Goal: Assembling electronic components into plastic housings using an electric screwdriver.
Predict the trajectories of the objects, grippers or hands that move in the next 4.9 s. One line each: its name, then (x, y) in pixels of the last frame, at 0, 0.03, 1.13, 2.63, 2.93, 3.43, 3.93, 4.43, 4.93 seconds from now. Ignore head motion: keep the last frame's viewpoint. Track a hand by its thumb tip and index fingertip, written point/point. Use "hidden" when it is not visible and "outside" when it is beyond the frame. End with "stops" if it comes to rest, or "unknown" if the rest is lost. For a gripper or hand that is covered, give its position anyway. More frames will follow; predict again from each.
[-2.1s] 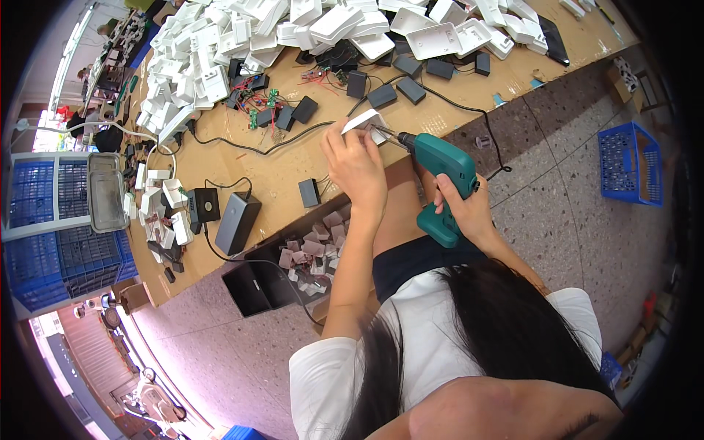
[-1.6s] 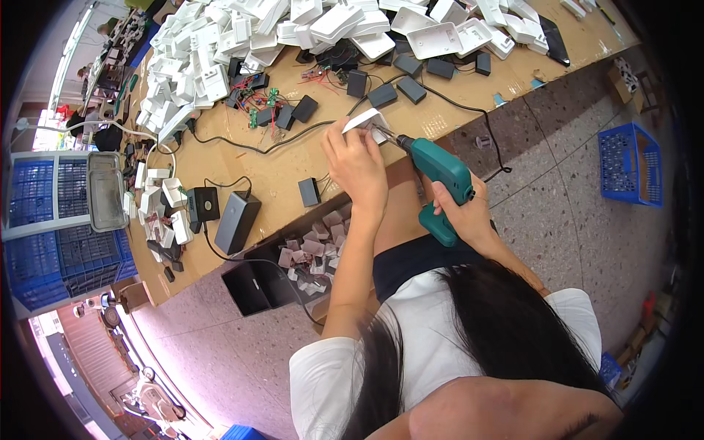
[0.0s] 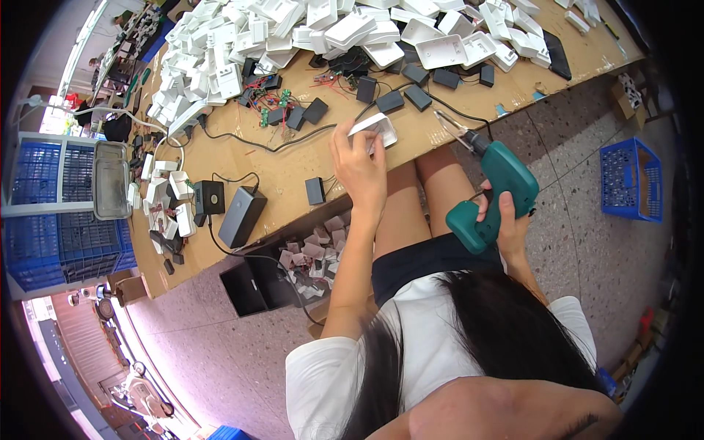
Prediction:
green gun-shaped power tool: (506, 179) (510, 181) (560, 181) (571, 169) (577, 177) (567, 186) (554, 187) (543, 173) (539, 169)
black module with wired circuit board: (316, 111) (316, 111) (316, 111) (316, 111) (325, 112) (325, 121) (335, 125) (347, 124) (350, 133)
left hand: (374, 139)/(366, 134) (374, 141)/(365, 134) (179, 108)/(161, 95) (291, 105)/(281, 102) (288, 133)/(283, 130) (358, 186)/(356, 181) (399, 181)/(397, 174) (412, 170)/(413, 165) (377, 172)/(378, 168)
right hand: (499, 190)/(483, 184) (504, 193)/(487, 186) (563, 201)/(536, 189) (573, 180)/(548, 173) (577, 189)/(555, 180) (567, 199)/(545, 191) (553, 199)/(533, 193) (546, 186)/(522, 182) (539, 181)/(518, 179)

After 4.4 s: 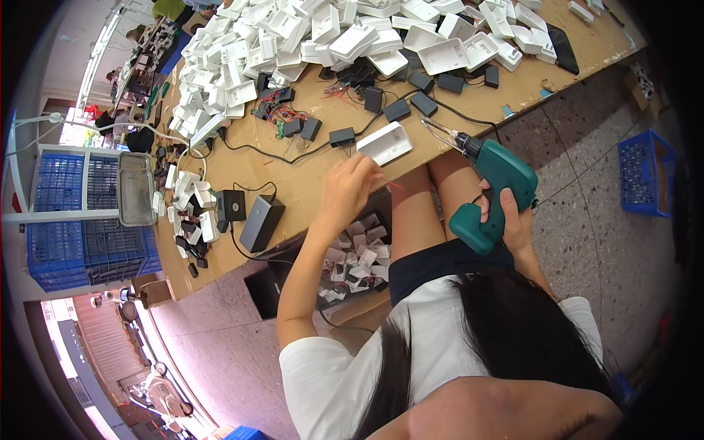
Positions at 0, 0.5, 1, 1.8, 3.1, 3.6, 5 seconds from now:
green gun-shaped power tool: (504, 174) (502, 170) (493, 172) (455, 164) (430, 157) (429, 157) (434, 163)
black module with wired circuit board: (342, 136) (345, 144) (354, 174) (347, 169) stops
left hand: (381, 178)/(382, 173) (354, 181)/(354, 177) (391, 180)/(389, 179) (383, 134)/(379, 134) (373, 135)/(368, 135) stops
right hand: (504, 187)/(484, 184) (500, 182)/(483, 181) (490, 184)/(475, 181) (449, 175)/(451, 171) (424, 166)/(428, 171) (423, 167)/(426, 174) (428, 173)/(429, 176)

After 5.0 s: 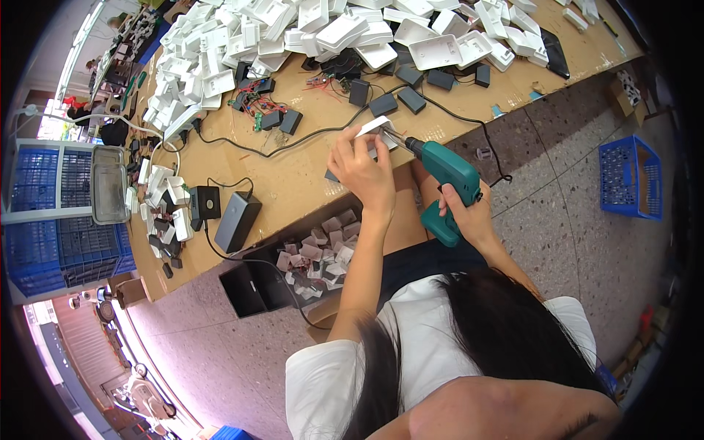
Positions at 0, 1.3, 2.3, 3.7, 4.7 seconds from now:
green gun-shaped power tool: (449, 173) (447, 178) (528, 186) (462, 157) (485, 196)
white plastic housing: (375, 134) (372, 136) (389, 138) (368, 142) (387, 135)
left hand: (377, 139)/(372, 139) (374, 141)/(368, 141) (421, 147)/(414, 144) (408, 175)/(407, 169) (390, 146)/(385, 146)
right hand: (442, 184)/(441, 186) (437, 193)/(437, 183) (521, 198)/(510, 192) (427, 168)/(436, 158) (473, 215)/(473, 199)

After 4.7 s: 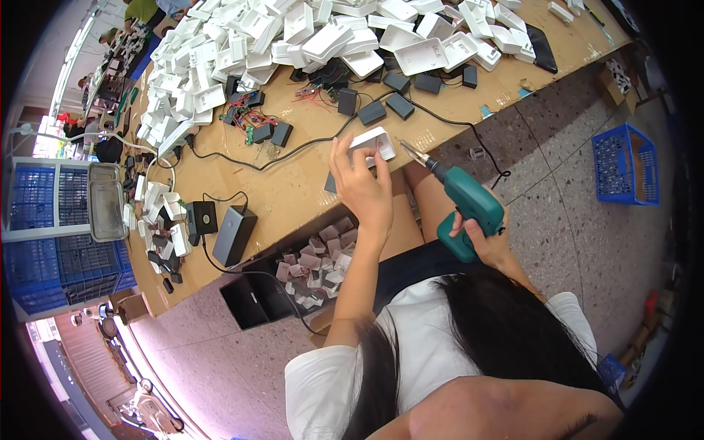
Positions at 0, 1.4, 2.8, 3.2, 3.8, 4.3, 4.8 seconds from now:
green gun-shaped power tool: (472, 199) (438, 188) (434, 198) (432, 202) (479, 206) (499, 220) (502, 288)
white plastic housing: (372, 145) (370, 146) (368, 149) (364, 150) (370, 152) (363, 167) (134, 274)
black module with wired circuit board: (331, 183) (331, 183) (331, 183) (331, 183) (331, 183) (331, 183) (252, 285)
left hand: (375, 155)/(370, 156) (372, 156)/(368, 158) (370, 160)/(365, 160) (367, 162)/(362, 162) (372, 161)/(369, 163) (378, 192)/(347, 155) (143, 303)/(131, 266)
right hand: (460, 219)/(460, 203) (432, 205)/(435, 191) (422, 216)/(428, 204) (425, 217)/(427, 205) (466, 227)/(459, 212) (491, 245)/(474, 225) (490, 318)/(473, 286)

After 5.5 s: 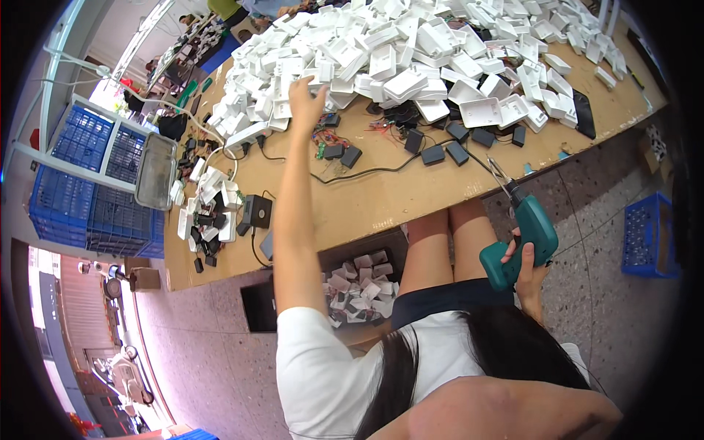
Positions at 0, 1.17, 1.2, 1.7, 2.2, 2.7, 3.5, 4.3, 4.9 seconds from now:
green gun-shaped power tool: (535, 227) (547, 209) (547, 208) (556, 206) (555, 205) (560, 195) (524, 183) (501, 182) (497, 182)
white plastic housing: hidden (430, 180) (430, 180) (430, 180) (430, 180) (430, 180) (439, 171) stops
black module with wired circuit board: hidden hidden hidden hidden (366, 174) (397, 196) (391, 197) stops
left hand: (323, 87)/(312, 78) (450, 170)/(440, 156) (439, 162)/(427, 147) (413, 129)/(412, 126) (384, 148)/(384, 147) (496, 171)/(496, 169) (478, 155)/(476, 155) (462, 157)/(460, 157) (459, 158)/(457, 157)
right hand: (528, 241)/(519, 230) (543, 220)/(531, 213) (543, 219)/(531, 212) (550, 217)/(541, 210) (552, 213)/(541, 208) (555, 202)/(551, 202) (520, 191)/(519, 185) (498, 190)/(498, 179) (491, 190)/(494, 187)

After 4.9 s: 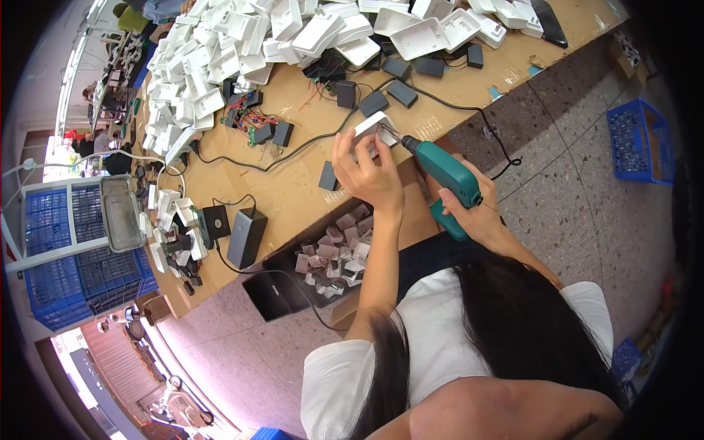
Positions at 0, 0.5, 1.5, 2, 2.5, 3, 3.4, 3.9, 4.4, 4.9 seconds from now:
green gun-shaped power tool: (448, 173) (442, 179) (449, 200) (485, 210) (493, 227) (469, 195) (445, 182) (467, 188) (442, 195) (434, 191)
white plastic housing: (375, 130) (374, 130) (365, 139) (369, 151) (369, 151) (369, 151) (369, 151) (363, 147) (364, 140) (362, 139)
left hand: (375, 139)/(370, 141) (372, 143)/(369, 143) (358, 154)/(354, 156) (337, 192)/(321, 182) (372, 230)/(386, 220) (411, 208)/(410, 206) (387, 202)/(392, 200) (366, 169)/(361, 170) (362, 158)/(358, 162) (360, 156)/(356, 160)
right hand: (438, 192)/(444, 181) (432, 195)/(444, 188) (438, 219)/(439, 202) (467, 232)/(467, 217) (477, 249)/(478, 237) (436, 209)/(437, 195) (407, 200)/(417, 189) (443, 212)/(448, 196) (434, 212)/(440, 200) (424, 207)/(428, 198)

